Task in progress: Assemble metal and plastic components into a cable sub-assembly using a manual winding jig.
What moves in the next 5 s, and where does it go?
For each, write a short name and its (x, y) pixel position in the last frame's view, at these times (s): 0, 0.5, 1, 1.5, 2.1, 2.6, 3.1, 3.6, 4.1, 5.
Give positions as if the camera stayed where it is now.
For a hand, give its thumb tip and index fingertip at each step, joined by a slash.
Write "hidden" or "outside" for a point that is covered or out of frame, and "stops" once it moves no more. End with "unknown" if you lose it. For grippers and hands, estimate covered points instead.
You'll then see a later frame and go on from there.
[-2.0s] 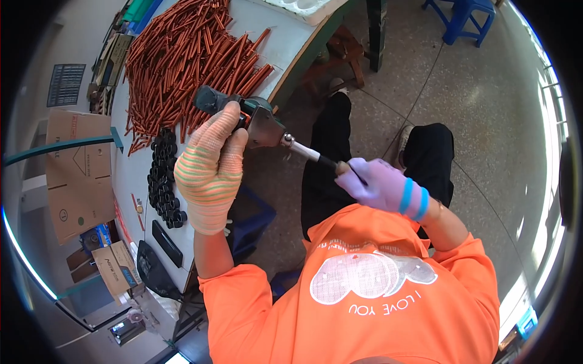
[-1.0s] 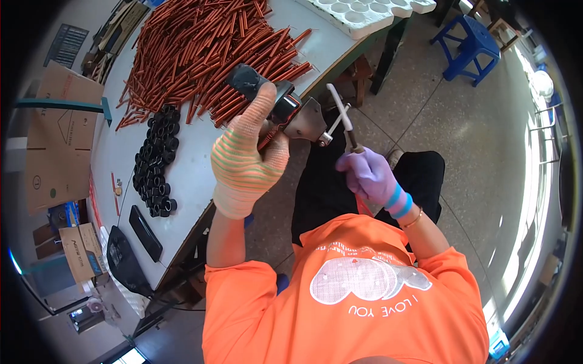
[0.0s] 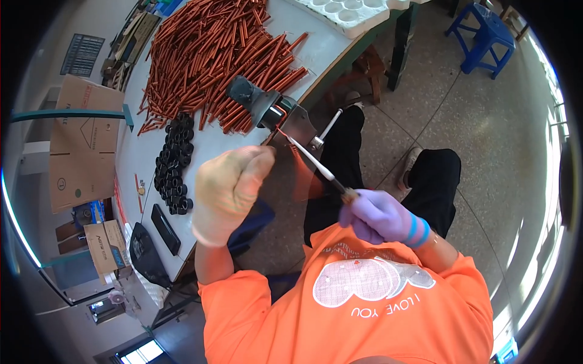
hook tool with white shaft and wooden handle: (333, 180) (418, 134) (315, 121) (405, 214) (332, 140) (338, 152) (359, 190) (361, 206) (362, 202) (377, 221)
coiled copper wire: (287, 150) (283, 246) (248, 58) (334, 212) (209, 75) (196, 123) (289, 210) (285, 216) (294, 213) (334, 201)
left hand: (261, 160)/(251, 135) (335, 232)/(341, 209) (212, 35)/(252, 32) (309, 136)/(308, 111) (255, 66)/(234, 42) (258, 94)/(247, 71) (295, 123)/(277, 90) (277, 133)/(257, 98) (273, 131)/(255, 99) (278, 115)/(275, 83)
right hand: (356, 204)/(352, 231) (381, 176)/(371, 181) (344, 160)/(345, 148) (408, 242)/(404, 244) (357, 175)/(354, 167) (356, 186)/(356, 185) (367, 212)/(365, 216) (368, 223)/(368, 230) (365, 220)/(364, 229) (384, 229)/(377, 245)

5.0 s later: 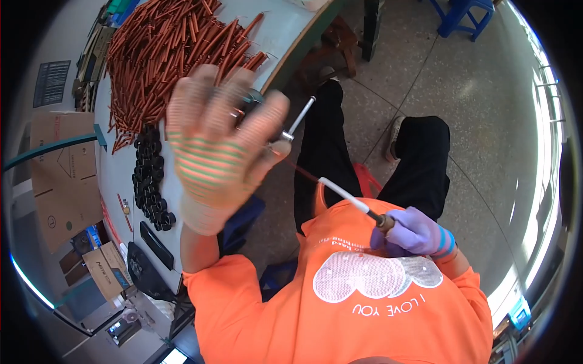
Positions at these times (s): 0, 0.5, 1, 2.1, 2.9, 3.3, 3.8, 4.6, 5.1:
hook tool with white shaft and wooden handle: (368, 212) (366, 213) (359, 209) (291, 180) (420, 184) (324, 187) (369, 206) (310, 172) (369, 204)
coiled copper wire: (318, 196) (301, 210) (297, 195) (202, 114) (182, 51) (223, 126) (307, 192) (238, 4) (317, 184)
left hand: (234, 118)/(225, 82) (232, 115)/(227, 76) (241, 119)/(233, 69) (250, 106)/(233, 53) (216, 98)/(220, 53) (200, 66)/(196, 30) (240, 103)/(249, 62) (241, 17)/outside (234, 122)/(247, 81)
right hand: (376, 221)/(371, 237) (373, 221)/(371, 239) (369, 214)/(376, 245) (322, 189)/(327, 241) (417, 218)/(409, 243) (339, 197)/(339, 240) (354, 203)/(358, 246) (343, 186)/(335, 228) (372, 195)/(372, 237)

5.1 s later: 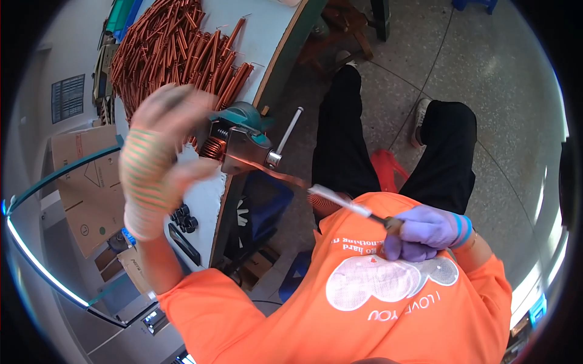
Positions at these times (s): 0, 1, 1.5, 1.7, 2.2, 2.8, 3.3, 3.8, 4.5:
hook tool with white shaft and wooden handle: (370, 216) (379, 96) (213, 96) (238, 82) (170, 167) (218, 122) (320, 186) (237, 170) (430, 169)
coiled copper wire: (314, 196) (163, 135) (240, 166) (280, 222) (213, 141) (209, 147) (220, 148) (216, 146) (290, 169)
left hand: (219, 146)/(223, 104) (225, 126)/(256, 78) (279, 230)/(296, 231) (245, 203)/(250, 190) (199, 135)/(181, 92) (183, 119)/(172, 70) (244, 66)/(267, 12) (183, 101)/(169, 72) (241, 135)/(260, 96)
right hand: (373, 207)/(372, 251) (361, 171)/(351, 199) (252, 159)/(256, 162) (257, 174)/(259, 173) (258, 166)/(253, 161) (270, 172)/(280, 155) (339, 223)/(334, 240) (277, 200)/(269, 259) (411, 212)/(400, 204)

